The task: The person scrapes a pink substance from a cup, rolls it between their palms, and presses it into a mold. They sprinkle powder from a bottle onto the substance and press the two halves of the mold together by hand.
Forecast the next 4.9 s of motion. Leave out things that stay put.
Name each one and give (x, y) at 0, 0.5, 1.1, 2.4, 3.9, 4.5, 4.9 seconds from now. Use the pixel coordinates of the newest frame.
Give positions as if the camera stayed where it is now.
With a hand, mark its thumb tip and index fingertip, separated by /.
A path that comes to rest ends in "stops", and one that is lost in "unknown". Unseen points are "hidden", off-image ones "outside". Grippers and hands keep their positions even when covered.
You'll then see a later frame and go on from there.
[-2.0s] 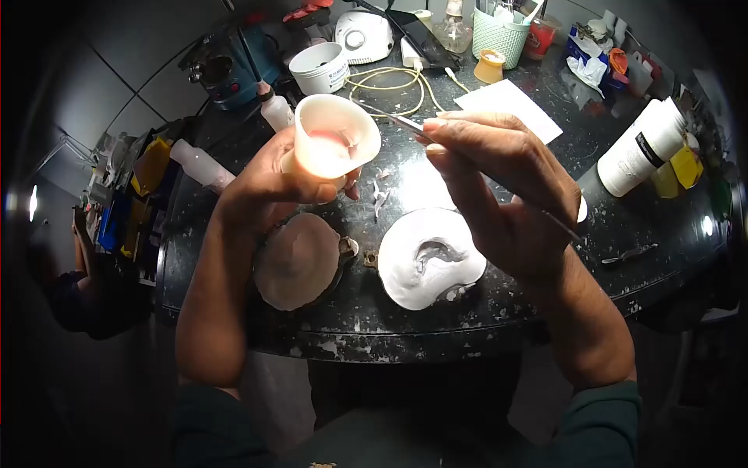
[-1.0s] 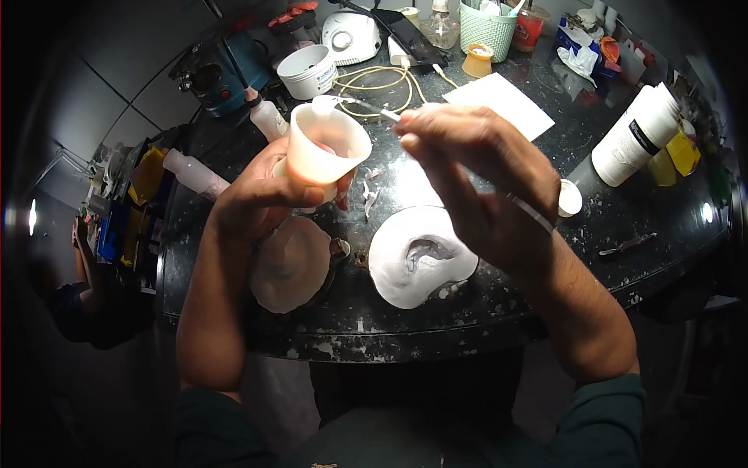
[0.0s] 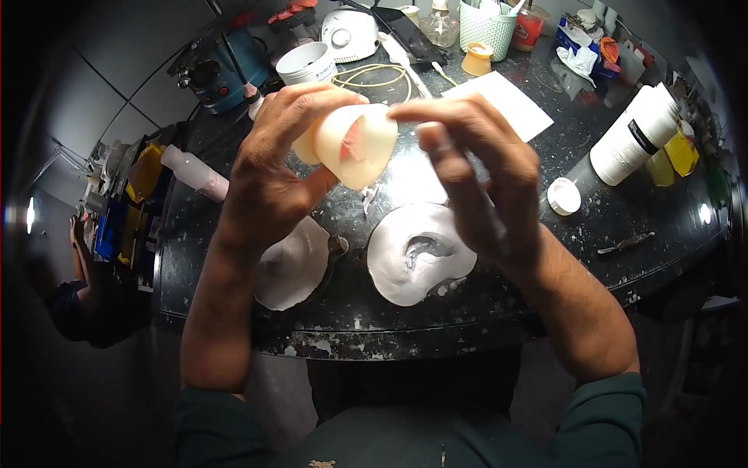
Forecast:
translucent mixing cup with pink paste: (348, 143) (319, 118) (323, 128) (327, 129) (333, 136) stops
double-ended metal spatula: (430, 99) (462, 122) (459, 119) (449, 144) (455, 152) (465, 150) (463, 134)
left hand: (342, 162)/(356, 104) (328, 137)/(320, 83) (331, 140)/(318, 87) (340, 145)/(323, 88) (331, 147)/(330, 96) (334, 148)/(330, 96) (340, 147)/(323, 95)
right hand: (422, 139)/(408, 122) (422, 131)/(411, 111) (423, 126)/(412, 110) (411, 148)/(397, 128) (416, 148)/(401, 136) (416, 149)/(410, 135) (423, 137)/(411, 130)

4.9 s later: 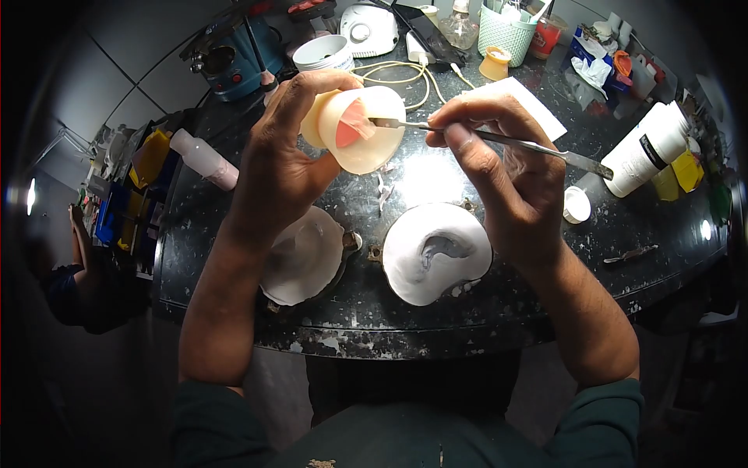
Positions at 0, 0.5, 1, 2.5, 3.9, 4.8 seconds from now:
translucent mixing cup with pink paste: (358, 129) (355, 118) (357, 114) (382, 166) (356, 135) (375, 125)
double-ended metal spatula: (493, 137) (485, 120) (512, 142) (463, 193) (487, 130) (501, 118)
left hand: (362, 142)/(350, 86) (360, 145)/(345, 80) (369, 157)/(353, 99) (383, 201)/(398, 131) (371, 161)/(361, 107) (365, 153)/(365, 89)
right hand: (454, 137)/(442, 128) (464, 122)/(442, 109) (473, 128)/(440, 104) (413, 179)/(436, 163) (446, 142)/(439, 115) (466, 119)/(459, 104)

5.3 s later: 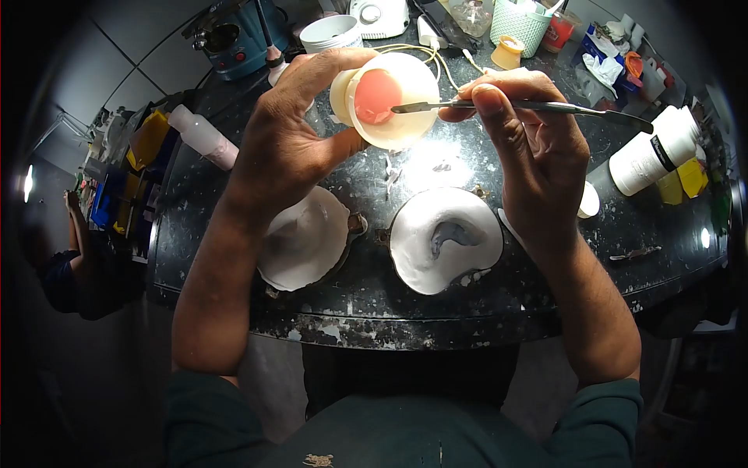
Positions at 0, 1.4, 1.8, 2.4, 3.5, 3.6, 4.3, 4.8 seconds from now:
translucent mixing cup with pink paste: (387, 101) (386, 100) hidden hidden (383, 97) (380, 96) (366, 89) (354, 82)
double-ended metal spatula: (524, 105) (521, 110) (521, 106) (516, 111) (511, 100) (506, 102) (507, 106) (485, 108)
right hand: (480, 108)/(472, 88) (471, 110)/(464, 94) (480, 109)/(469, 90) (469, 115)/(460, 97) (488, 102)/(464, 91) (482, 103)/(460, 94) (478, 98)/(461, 97) (474, 98)/(450, 106)

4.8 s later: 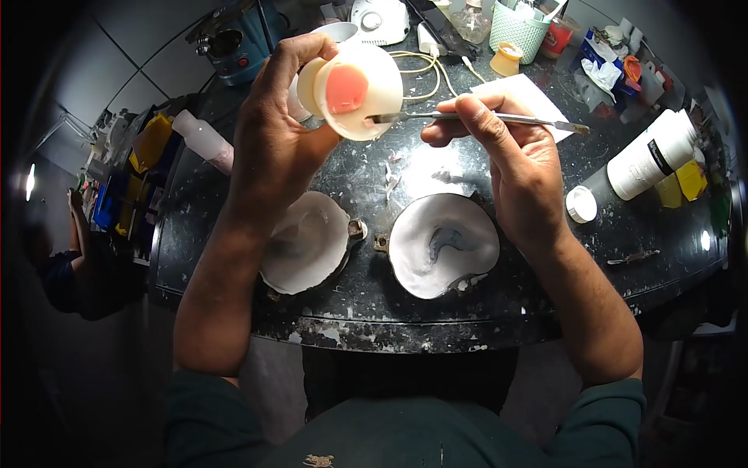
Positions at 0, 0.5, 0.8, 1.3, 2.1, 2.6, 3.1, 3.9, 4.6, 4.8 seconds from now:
translucent mixing cup with pink paste: (354, 91) (276, 49) (309, 52) (363, 114) (378, 136) (382, 145) stops
double-ended metal spatula: (482, 116) (505, 107) (493, 107) (463, 133) (498, 132) (503, 125) (493, 100) (479, 108) (466, 106) (478, 99)
left hand: (365, 117)/(340, 53) (320, 74)/(303, 38) (344, 90)/(322, 47) (374, 155)/(367, 96) (375, 165)/(378, 110) (377, 176)/(380, 119) (397, 154)/(409, 99) (400, 163)/(408, 138) (363, 125)/(362, 111) (339, 108)/(336, 100)
right hand: (470, 106)/(447, 114) (506, 94)/(475, 88) (465, 107)/(457, 109) (464, 126)/(455, 135) (497, 118)/(492, 132) (488, 111)/(498, 131) (501, 72)/(500, 93) (496, 80)/(478, 105) (485, 85)/(471, 109) (489, 83)/(477, 103)

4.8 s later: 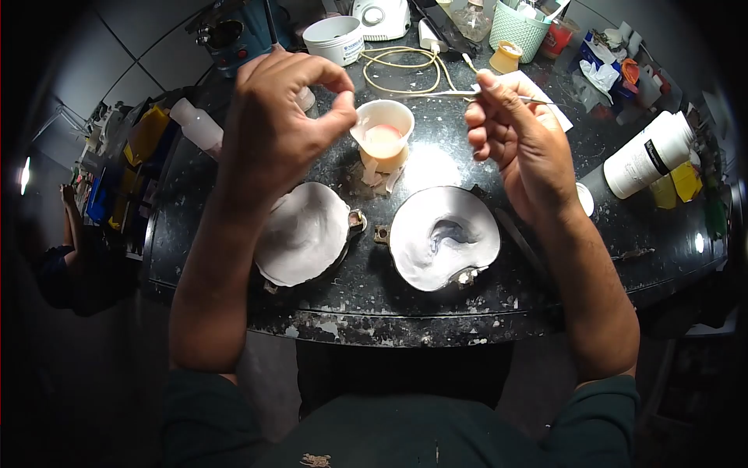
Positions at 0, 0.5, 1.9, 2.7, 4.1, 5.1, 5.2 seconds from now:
translucent mixing cup with pink paste: (382, 135) (382, 135) (382, 135) (382, 135) (382, 135) (341, 102) (340, 95)
double-ended metal spatula: (482, 94) (507, 89) (484, 84) (457, 92) (496, 84) (462, 97) (457, 107)
left hand: (343, 98)/(339, 90) (325, 101)/(308, 118) (335, 62)/(326, 94) (351, 80)/(361, 82) (323, 86)/(319, 100) (378, 133)/(360, 75) (377, 124)/(354, 67)
right hand: (494, 78)/(480, 97) (487, 82)/(473, 83) (478, 79)/(456, 72) (442, 90)/(419, 76) (488, 79)/(468, 75) (487, 108)/(466, 84) (464, 122)/(452, 96)

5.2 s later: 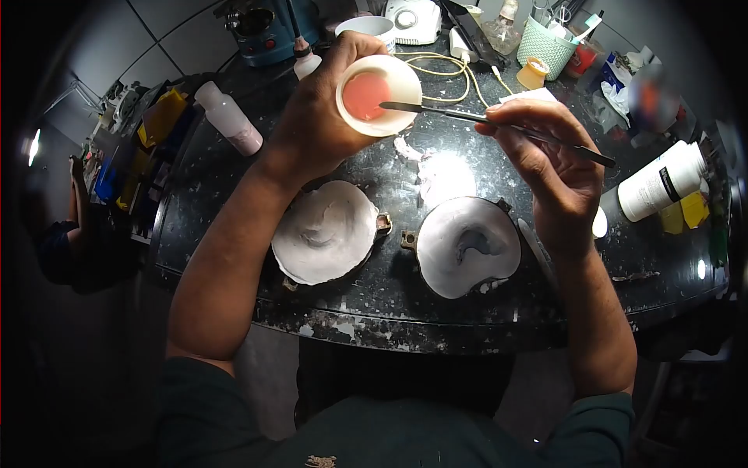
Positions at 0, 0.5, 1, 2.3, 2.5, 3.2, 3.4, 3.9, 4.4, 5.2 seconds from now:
translucent mixing cup with pink paste: (379, 96) (388, 111) (389, 114) (392, 117) (393, 118) (394, 120) (393, 117) (384, 92) (377, 85) (361, 75)
double-ended metal spatula: (500, 123) (492, 138) (492, 136) (492, 133) (493, 135) (490, 133) (486, 134) (507, 119) (488, 129) (473, 132)
left hand: (413, 129)/(397, 69) (402, 124)/(407, 71) (400, 125)/(411, 75) (404, 128)/(414, 75) (404, 128)/(416, 76) (412, 139)/(417, 80) (407, 130)/(416, 77) (393, 104)/(386, 46) (389, 100)/(384, 39) (375, 72)/(356, 24)
right hand: (505, 138)/(497, 111) (490, 151)/(481, 129) (493, 150)/(482, 127) (501, 143)/(482, 123) (500, 147)/(481, 125) (504, 143)/(481, 128) (510, 144)/(481, 130) (537, 129)/(503, 113) (508, 140)/(478, 123) (499, 144)/(464, 122)

